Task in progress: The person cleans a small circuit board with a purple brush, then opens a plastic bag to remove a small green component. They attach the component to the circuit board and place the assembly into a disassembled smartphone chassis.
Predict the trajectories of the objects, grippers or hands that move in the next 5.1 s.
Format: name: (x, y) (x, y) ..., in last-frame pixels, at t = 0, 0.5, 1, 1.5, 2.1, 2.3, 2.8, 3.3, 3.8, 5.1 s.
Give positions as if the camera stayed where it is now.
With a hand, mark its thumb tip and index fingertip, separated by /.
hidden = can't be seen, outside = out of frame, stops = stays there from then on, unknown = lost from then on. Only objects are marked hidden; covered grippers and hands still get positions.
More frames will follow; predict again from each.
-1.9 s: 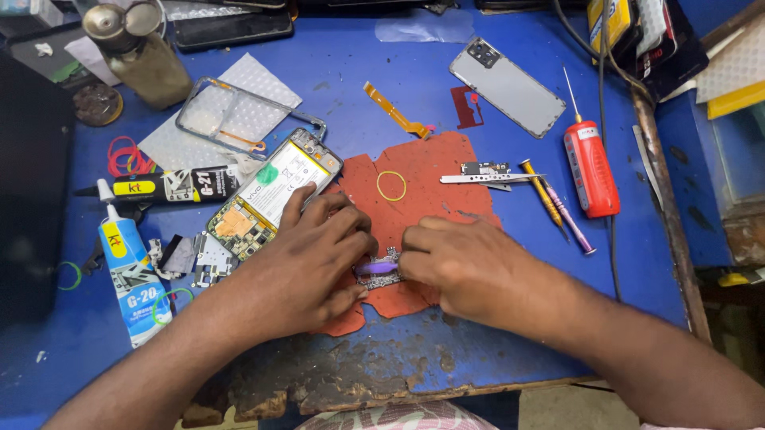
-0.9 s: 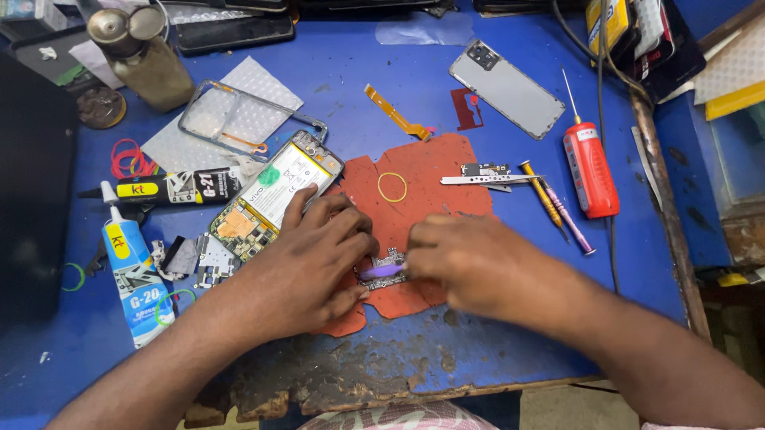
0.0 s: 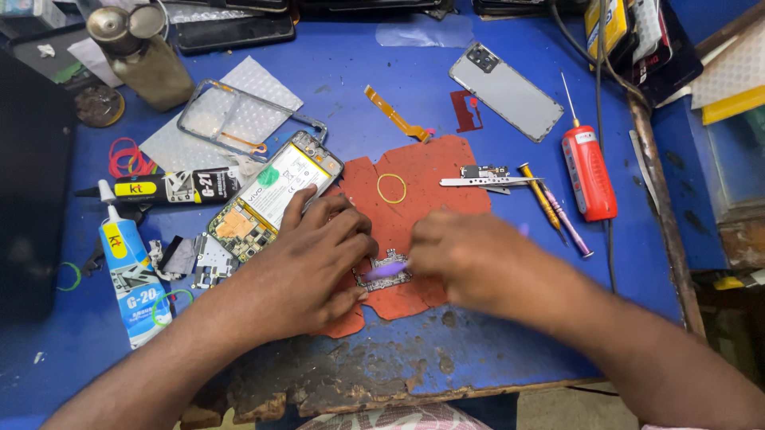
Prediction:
purple brush: (396, 268) (412, 256) (392, 267) (414, 251) (401, 263) (393, 264) (413, 249) (387, 268) (411, 253) (411, 257)
right hand: (449, 279)/(420, 271) (450, 260)/(439, 255) (441, 274)/(420, 271) (454, 253)/(444, 244) (455, 276)/(427, 266) (446, 274)/(420, 266) (452, 253)/(445, 245) (438, 278)/(421, 273) (455, 250)/(437, 245) (447, 261)/(438, 254)

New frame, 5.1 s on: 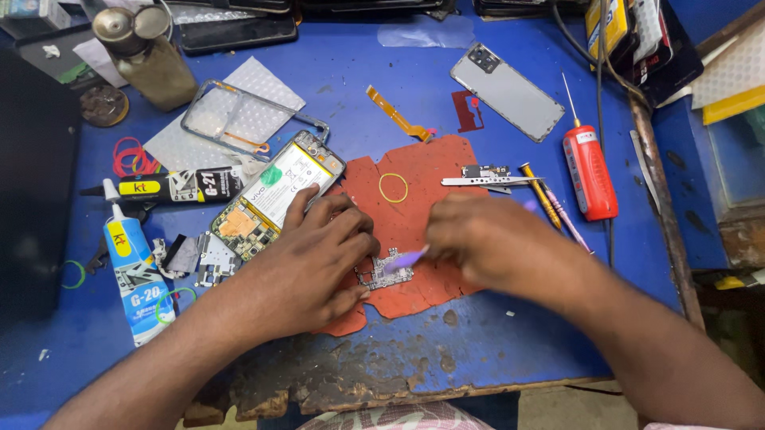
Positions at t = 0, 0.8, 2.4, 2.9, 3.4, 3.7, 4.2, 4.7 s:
purple brush: (412, 258) (397, 266) (408, 247) stops
left hand: (354, 296)/(370, 252) (354, 299)/(368, 253) outside outside outside (258, 407)/(248, 428) (236, 391)/(236, 401) (247, 366)/(271, 362)
right hand: (447, 262)/(439, 255) (450, 273)/(428, 268) (460, 243)/(438, 242) (451, 241)/(433, 243) (458, 247)/(431, 243) (454, 240)/(432, 241) (444, 243)/(435, 240) (448, 244)/(436, 245)

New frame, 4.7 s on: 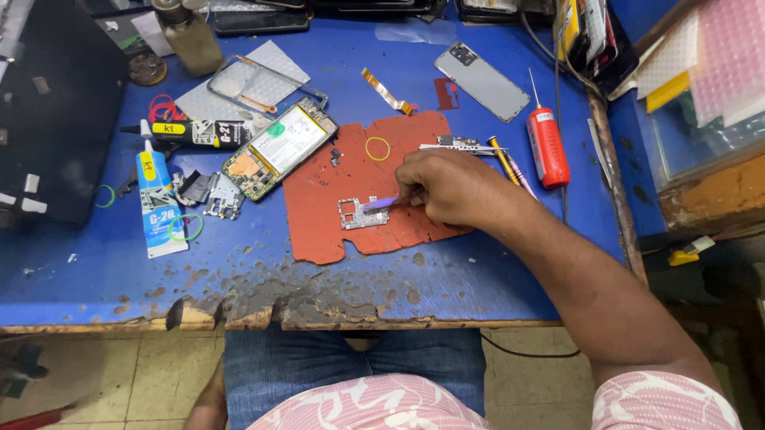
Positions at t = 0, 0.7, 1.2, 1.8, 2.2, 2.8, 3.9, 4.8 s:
purple brush: (387, 202) (388, 185) (371, 224) (369, 216) (378, 207) (375, 212) (362, 220) (362, 225)
left hand: (239, 337)/(261, 339) outside/(243, 404) (366, 196)/(385, 169) (353, 231)/(374, 186) (349, 236)/(375, 183) (351, 233)/(377, 173) stops
right hand: (424, 200)/(413, 199) (428, 180)/(407, 172) (416, 225)/(393, 221) (413, 227)/(394, 218) (419, 219)/(395, 209) (423, 227)/(395, 212) (399, 232)/(382, 221) (403, 237)/(390, 231)

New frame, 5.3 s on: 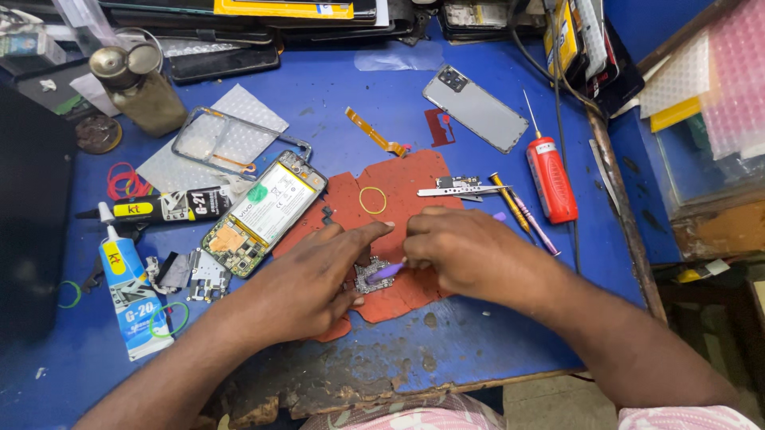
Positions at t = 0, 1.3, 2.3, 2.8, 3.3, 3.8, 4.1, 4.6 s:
purple brush: (393, 270) (387, 272) (380, 279) (383, 277) (375, 275) (384, 263) (378, 269) (366, 277)
right hand: (432, 272)/(414, 266) (427, 274)/(401, 270) (422, 290)/(400, 280) (425, 284)/(403, 277) (414, 286)/(400, 276) (428, 270)/(400, 265) (428, 279)/(395, 271) (408, 286)/(393, 282)

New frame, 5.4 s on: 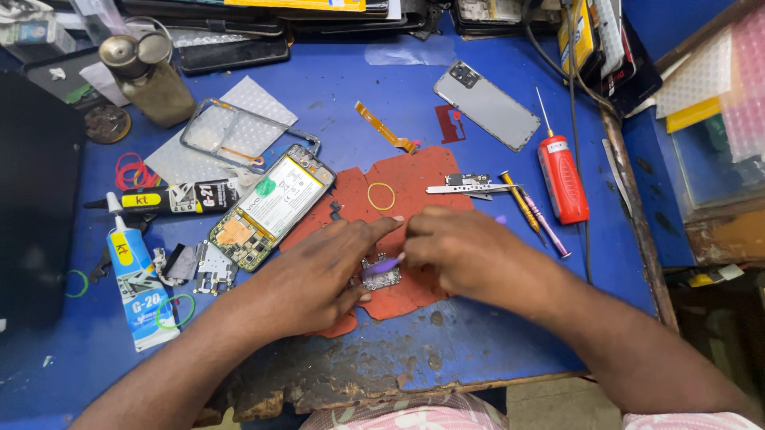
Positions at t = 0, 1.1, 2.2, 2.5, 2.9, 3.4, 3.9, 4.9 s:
purple brush: (391, 264) (376, 269) (381, 267) (375, 273) (396, 261) (377, 276) (397, 264) (384, 278)
left hand: (363, 300)/(391, 221) (363, 297)/(391, 221) (364, 298)/(390, 220) (364, 299)/(392, 221) (361, 301)/(391, 221) (362, 298)/(390, 219) (360, 300)/(390, 220) (348, 296)/(392, 220)
right hand: (435, 275)/(410, 268) (422, 289)/(401, 276) (430, 275)/(400, 269) (415, 287)/(396, 278) (441, 269)/(418, 264) (427, 286)/(406, 280) (440, 276)/(413, 264) (426, 290)/(410, 282)

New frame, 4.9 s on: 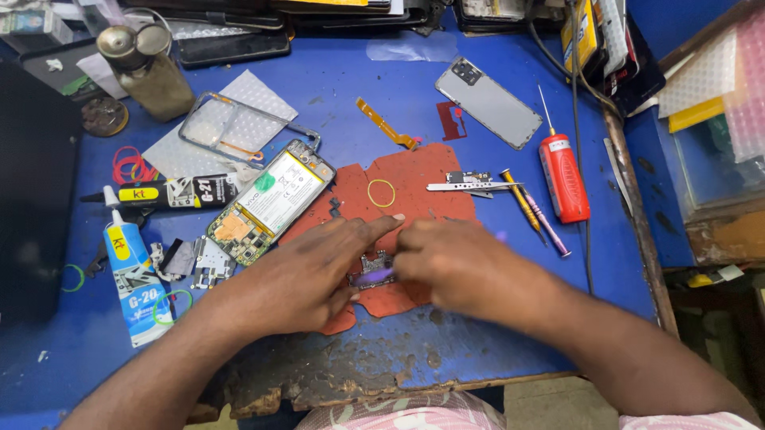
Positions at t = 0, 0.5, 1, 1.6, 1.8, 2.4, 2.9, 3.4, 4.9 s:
purple brush: (384, 274) (399, 259) (378, 266) (371, 275) (393, 259) (398, 258) (380, 267) (383, 265) (425, 200)
small plastic bag with green component: hidden hidden hidden hidden hidden (66, 330) (66, 330) (66, 330) (40, 314)
left hand: (347, 291)/(393, 215) (343, 288)/(391, 217) (342, 287)/(391, 215) (342, 289)/(390, 216) (345, 286)/(392, 216) (340, 289)/(389, 217) (345, 283)/(391, 215) (345, 285)/(389, 215) (62, 329)/outside
right hand: (426, 286)/(410, 277) (439, 262)/(422, 258) (431, 279)/(406, 269) (416, 283)/(395, 278) (434, 272)/(413, 261) (436, 257)/(420, 256) (433, 279)/(407, 270) (432, 271)/(412, 268) (440, 204)/(435, 189)

